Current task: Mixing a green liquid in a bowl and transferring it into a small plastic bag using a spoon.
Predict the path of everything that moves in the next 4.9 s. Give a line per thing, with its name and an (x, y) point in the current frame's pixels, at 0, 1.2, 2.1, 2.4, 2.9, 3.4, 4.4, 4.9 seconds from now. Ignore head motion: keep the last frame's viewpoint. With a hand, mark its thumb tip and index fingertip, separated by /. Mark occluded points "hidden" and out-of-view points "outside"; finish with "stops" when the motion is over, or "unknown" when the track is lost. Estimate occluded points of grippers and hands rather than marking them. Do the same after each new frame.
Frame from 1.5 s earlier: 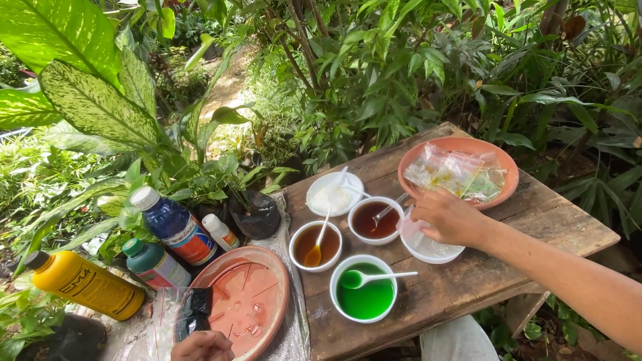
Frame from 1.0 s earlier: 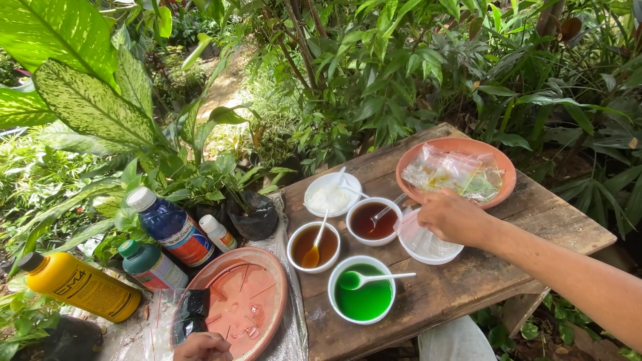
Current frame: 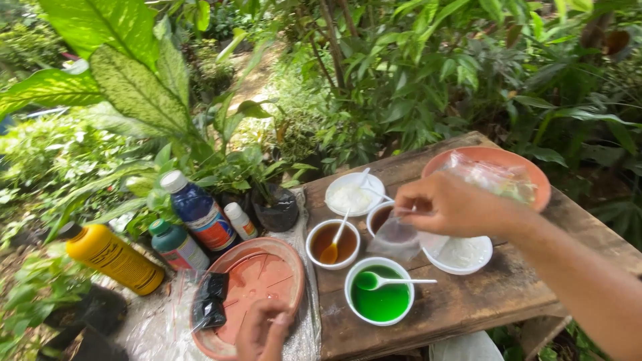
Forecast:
small clear plastic zip bag: (394, 239) (320, 268) (316, 278) (308, 316) (313, 323) (300, 316) (319, 313) (324, 322)
left hand: (284, 317)/(286, 310) (313, 301)/(310, 293) (285, 302)/(265, 287) (288, 310)/(284, 291) (321, 312)/(306, 298) (285, 299)/(280, 290) (317, 319)/(316, 320) (319, 332)/(316, 324)
right hand: (406, 222)/(411, 228) (320, 251)/(321, 250) (323, 267)/(315, 259) (315, 315)/(276, 273) (307, 323)/(264, 289) (311, 314)/(264, 299) (329, 289)/(313, 288) (337, 297)/(336, 300)

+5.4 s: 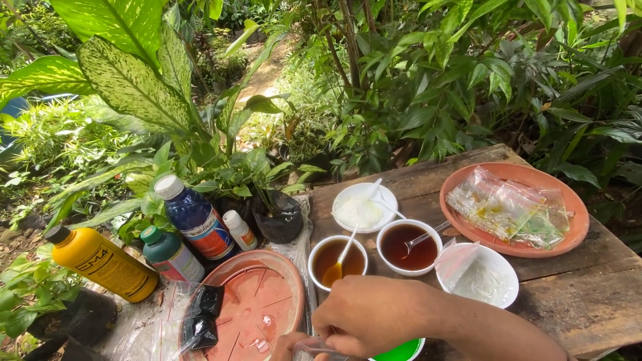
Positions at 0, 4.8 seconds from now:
right hand: (332, 340)/(343, 342) outside/(267, 340)

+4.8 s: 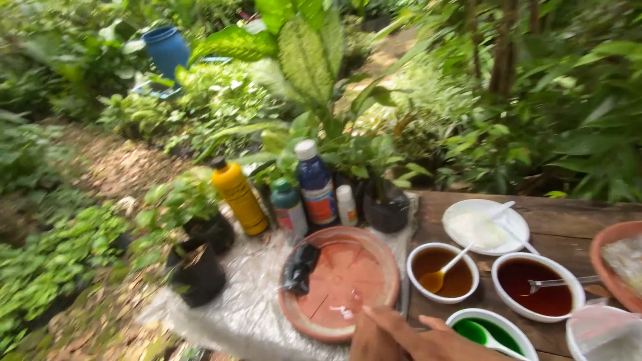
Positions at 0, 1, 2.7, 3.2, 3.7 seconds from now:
left hand: (399, 326)/(400, 325) (397, 316)/(396, 305) unknown
right hand: outside/(364, 311) (394, 360)/(378, 306) unknown

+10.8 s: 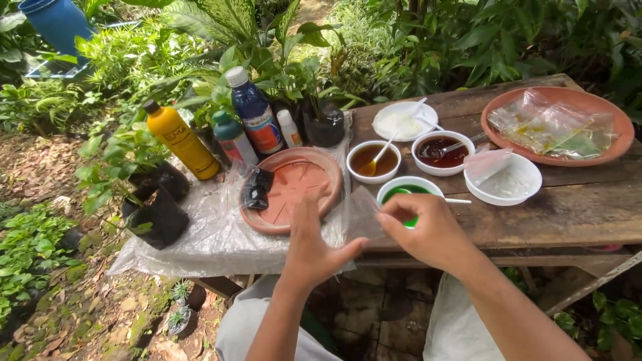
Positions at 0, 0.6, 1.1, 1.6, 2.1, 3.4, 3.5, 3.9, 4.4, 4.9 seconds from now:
small clear plastic zip bag: (359, 216) (333, 218) (351, 218) (367, 212) (369, 188) (377, 184) (378, 183) (386, 183) (385, 177) (386, 182)
left hand: (369, 242)/(329, 183) (357, 220)/(325, 200) (379, 230)/(343, 197) (384, 227)/(360, 190) (393, 197)/(357, 173) (395, 191)/(364, 182) (399, 190)/(370, 180) (412, 193)/(379, 173) (409, 178)/(380, 169) (407, 180)/(374, 167)
right hand: (380, 215)/(376, 222) (341, 215)/(343, 224) (361, 211)/(352, 210) (369, 205)/(360, 204) (368, 183)/(374, 193) (385, 175)/(382, 181) (388, 177)/(383, 180) (389, 174)/(387, 178) (390, 169)/(392, 174) (385, 180)/(399, 185)

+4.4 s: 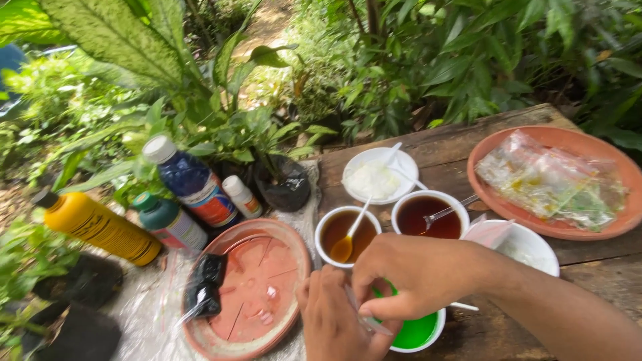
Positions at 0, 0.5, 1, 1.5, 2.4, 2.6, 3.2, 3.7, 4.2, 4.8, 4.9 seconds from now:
small clear plastic zip bag: (363, 313) (366, 316) (369, 323) (372, 324) (368, 305) (369, 304) (361, 310) (338, 299) (342, 299) stops
left hand: (396, 307)/(356, 289) (394, 306)/(347, 289) (412, 316)/(355, 291) (414, 313)/(356, 291) (374, 293)/(349, 283) (388, 296)/(352, 281) (386, 313)/(351, 289) (375, 298)/(326, 285) (358, 304)/(332, 298) (341, 290)/(325, 286) (324, 290)/(327, 283)
right hand: (369, 313)/(373, 314) (363, 318)/(383, 322) (359, 313)/(377, 318) (357, 312)/(375, 318) (380, 310)/(396, 312) (382, 300)/(397, 303) (372, 297)/(390, 299) (339, 300)/(346, 308) (350, 333)/(368, 331) (351, 337)/(377, 325) (349, 344)/(377, 326)

